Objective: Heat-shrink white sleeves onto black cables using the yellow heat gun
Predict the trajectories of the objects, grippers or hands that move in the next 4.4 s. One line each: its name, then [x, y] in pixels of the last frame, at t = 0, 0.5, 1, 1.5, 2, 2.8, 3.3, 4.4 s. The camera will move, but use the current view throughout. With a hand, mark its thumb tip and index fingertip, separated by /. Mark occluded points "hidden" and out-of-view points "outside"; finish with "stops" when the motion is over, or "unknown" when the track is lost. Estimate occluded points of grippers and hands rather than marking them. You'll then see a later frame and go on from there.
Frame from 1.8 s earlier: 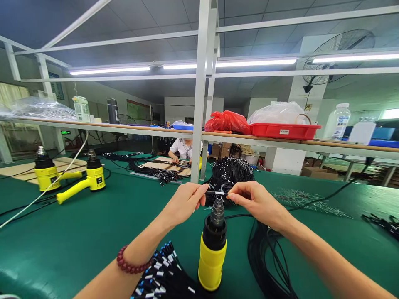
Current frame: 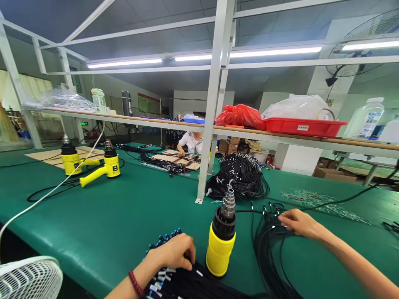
black cable with white sleeve: hidden [183, 253] [225, 233] [239, 203] [235, 190] [232, 186] stops
left hand: [189, 267]/[193, 265] [181, 249]/[180, 255] [221, 229]/[217, 238] [234, 205]/[230, 212] [224, 181]/[215, 199] [222, 181]/[217, 193] [222, 180]/[217, 189] [221, 177]/[214, 194]
right hand: [277, 217]/[282, 225] [276, 203]/[274, 207] [263, 212]/[256, 213] [250, 197]/[261, 213] [240, 186]/[253, 195] [238, 185]/[248, 191] [242, 186]/[244, 197] [242, 187]/[243, 197]

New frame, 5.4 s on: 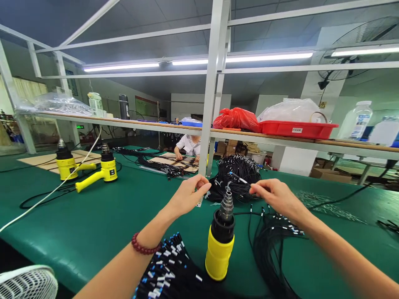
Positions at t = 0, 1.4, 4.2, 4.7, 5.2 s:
black cable with white sleeve: hidden [236, 208] hidden hidden [234, 199]
left hand: [209, 186]/[208, 191] [235, 202]/[227, 208] unknown
right hand: [253, 186]/[252, 196] [242, 211]/[243, 226] unknown

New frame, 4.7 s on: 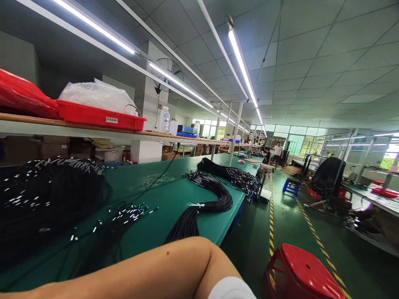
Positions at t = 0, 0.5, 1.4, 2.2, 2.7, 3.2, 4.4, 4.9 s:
black cable with white sleeve: hidden hidden hidden hidden hidden hidden outside [60, 262]

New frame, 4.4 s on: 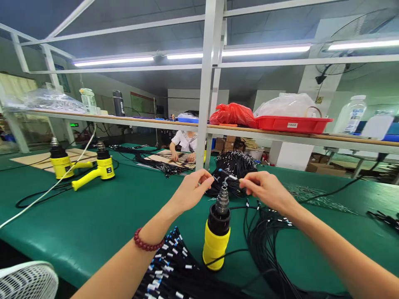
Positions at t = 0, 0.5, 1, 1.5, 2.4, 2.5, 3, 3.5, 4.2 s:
black cable with white sleeve: [233, 178] [266, 209] hidden hidden hidden hidden hidden hidden hidden
black cable with white sleeve: hidden hidden [183, 249] [205, 219] [226, 187] [225, 186] stops
left hand: [213, 180]/[212, 185] [186, 281]/[186, 274] [181, 246]/[181, 254] [205, 216]/[200, 223] [218, 181]/[207, 197] [217, 178]/[209, 196] [217, 180]/[211, 191] [216, 182]/[212, 185] [216, 180]/[212, 188]
right hand: [241, 181]/[243, 191] [265, 207]/[269, 216] [256, 192]/[256, 197] [241, 194]/[239, 202] [231, 184]/[244, 193] [231, 184]/[242, 192] [230, 182]/[239, 188] [232, 184]/[235, 192] [234, 186]/[234, 192]

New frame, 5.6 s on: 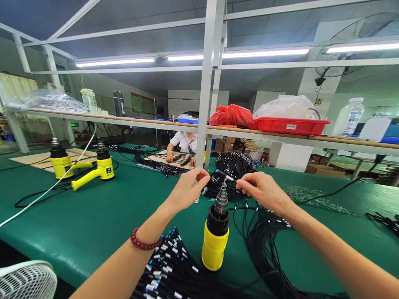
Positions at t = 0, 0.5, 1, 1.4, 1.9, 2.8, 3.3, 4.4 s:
black cable with white sleeve: [229, 178] [270, 209] hidden hidden hidden hidden hidden hidden
black cable with white sleeve: hidden [178, 249] [183, 211] [219, 187] [224, 186] stops
left hand: [209, 178]/[208, 183] [171, 253]/[177, 252] [183, 211]/[179, 220] [215, 184]/[213, 193] [216, 183]/[205, 195] [214, 181]/[210, 188] [213, 176]/[207, 191] [213, 180]/[211, 185]
right hand: [239, 182]/[240, 192] [270, 207]/[278, 217] [245, 193]/[246, 202] [228, 192]/[232, 205] [230, 183]/[243, 191] [229, 184]/[241, 189] [233, 185]/[236, 193] [234, 185]/[235, 192]

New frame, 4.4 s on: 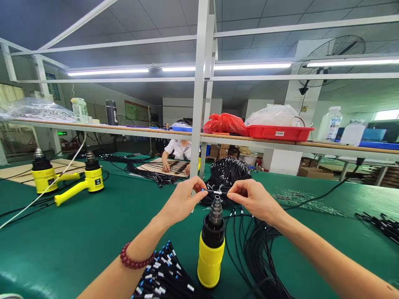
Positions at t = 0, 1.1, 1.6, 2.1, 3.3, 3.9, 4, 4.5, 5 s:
black cable with white sleeve: hidden outside outside [205, 261] [217, 191] stops
left hand: [208, 189]/[205, 194] outside unknown
right hand: [229, 194]/[229, 201] [269, 237]/[271, 241] [262, 255]/[259, 253] unknown

